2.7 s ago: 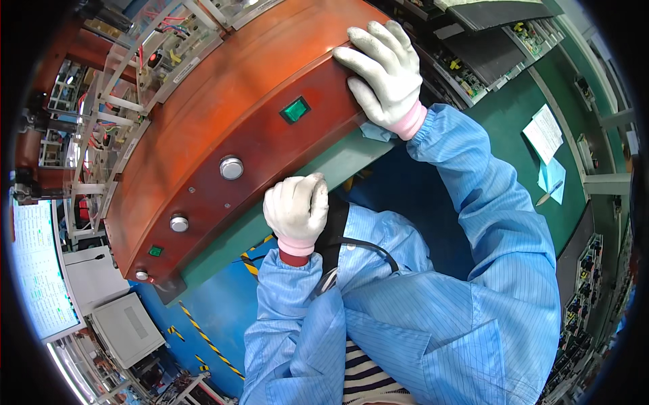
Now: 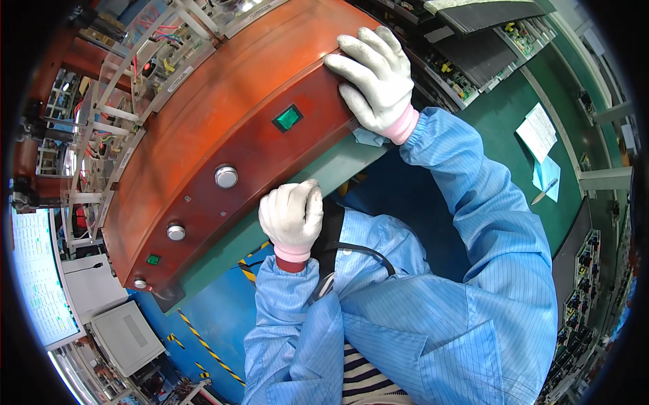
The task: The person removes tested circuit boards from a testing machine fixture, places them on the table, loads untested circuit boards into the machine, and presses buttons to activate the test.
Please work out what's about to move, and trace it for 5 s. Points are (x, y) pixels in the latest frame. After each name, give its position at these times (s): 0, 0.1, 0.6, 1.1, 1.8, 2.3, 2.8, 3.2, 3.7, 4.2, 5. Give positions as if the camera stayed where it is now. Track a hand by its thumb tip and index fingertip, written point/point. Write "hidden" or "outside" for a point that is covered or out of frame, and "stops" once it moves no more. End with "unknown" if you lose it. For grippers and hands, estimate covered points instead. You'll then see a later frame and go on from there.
left hand: (316, 192)/(312, 185) (316, 191)/(313, 184) (317, 190)/(313, 184) (426, 254)/(384, 234) (423, 249)/(385, 246) (422, 239)/(389, 244) (319, 189)/(310, 211) (327, 178)/(316, 199) stops
right hand: (339, 86)/(323, 58) (340, 86)/(323, 58) (341, 85)/(326, 55) (347, 80)/(334, 47) unknown

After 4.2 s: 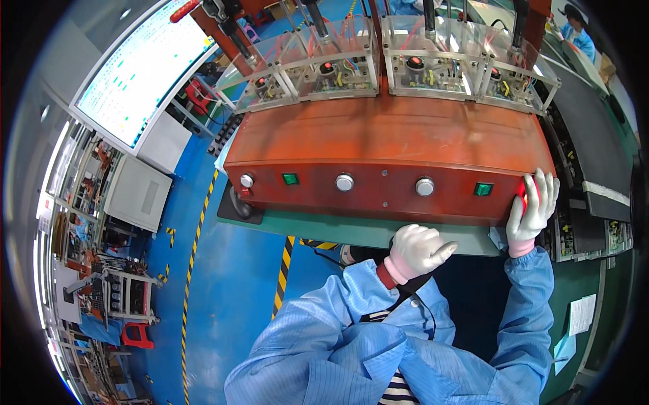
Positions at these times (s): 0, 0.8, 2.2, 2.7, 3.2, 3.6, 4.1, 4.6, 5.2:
left hand: (451, 242)/(432, 250) (450, 241)/(432, 250) (450, 242)/(433, 249) (450, 242)/(432, 249) (450, 241)/(431, 248) (460, 247)/(450, 243) (476, 183)/(472, 136) (480, 186)/(478, 137) (485, 186)/(482, 144)

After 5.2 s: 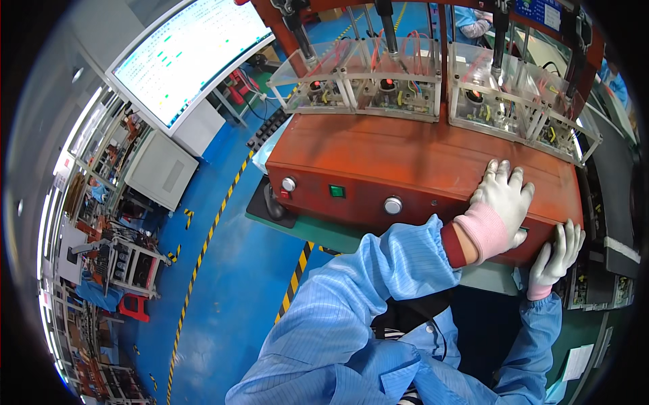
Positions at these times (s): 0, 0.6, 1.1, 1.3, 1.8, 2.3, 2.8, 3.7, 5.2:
left hand: (517, 226)/(521, 185) (514, 229)/(522, 181) (515, 279)/(530, 258) (498, 290)/(499, 279) (490, 268)/(476, 268) (486, 260)/(471, 262) (485, 262)/(470, 264) (498, 266)/(481, 266) (503, 276)/(490, 273)

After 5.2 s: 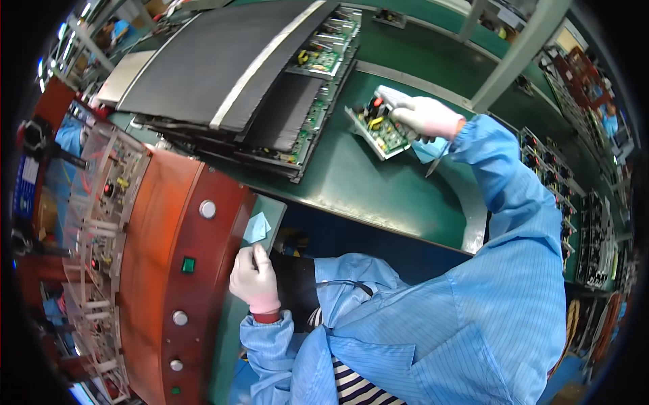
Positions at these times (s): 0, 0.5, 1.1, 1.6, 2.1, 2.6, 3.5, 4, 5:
green circuit board with metal heat-sink rails: (380, 128) (327, 102) (292, 92) (292, 84) stops
left hand: (256, 246)/(255, 254) (258, 247)/(256, 253) (260, 246)/(257, 250) (264, 244)/(260, 245) (249, 234)/(246, 234) (241, 226)/(237, 226) (254, 238)/(252, 243) (261, 244)/(257, 244) (262, 253)/(257, 254)
right hand: (395, 112)/(399, 116) (333, 72)/(338, 69) (322, 79)/(326, 80) (372, 130)/(369, 114) (435, 230)/(445, 210) (430, 225)/(440, 205) (442, 233)/(450, 211) (352, 255)/(346, 242) (275, 283)/(281, 273)

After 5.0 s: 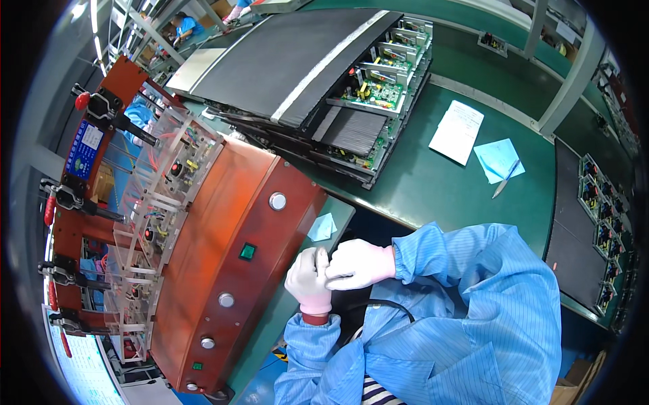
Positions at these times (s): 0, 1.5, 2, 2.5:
right hand: (330, 283)/(338, 274) (327, 271)/(314, 265) stops

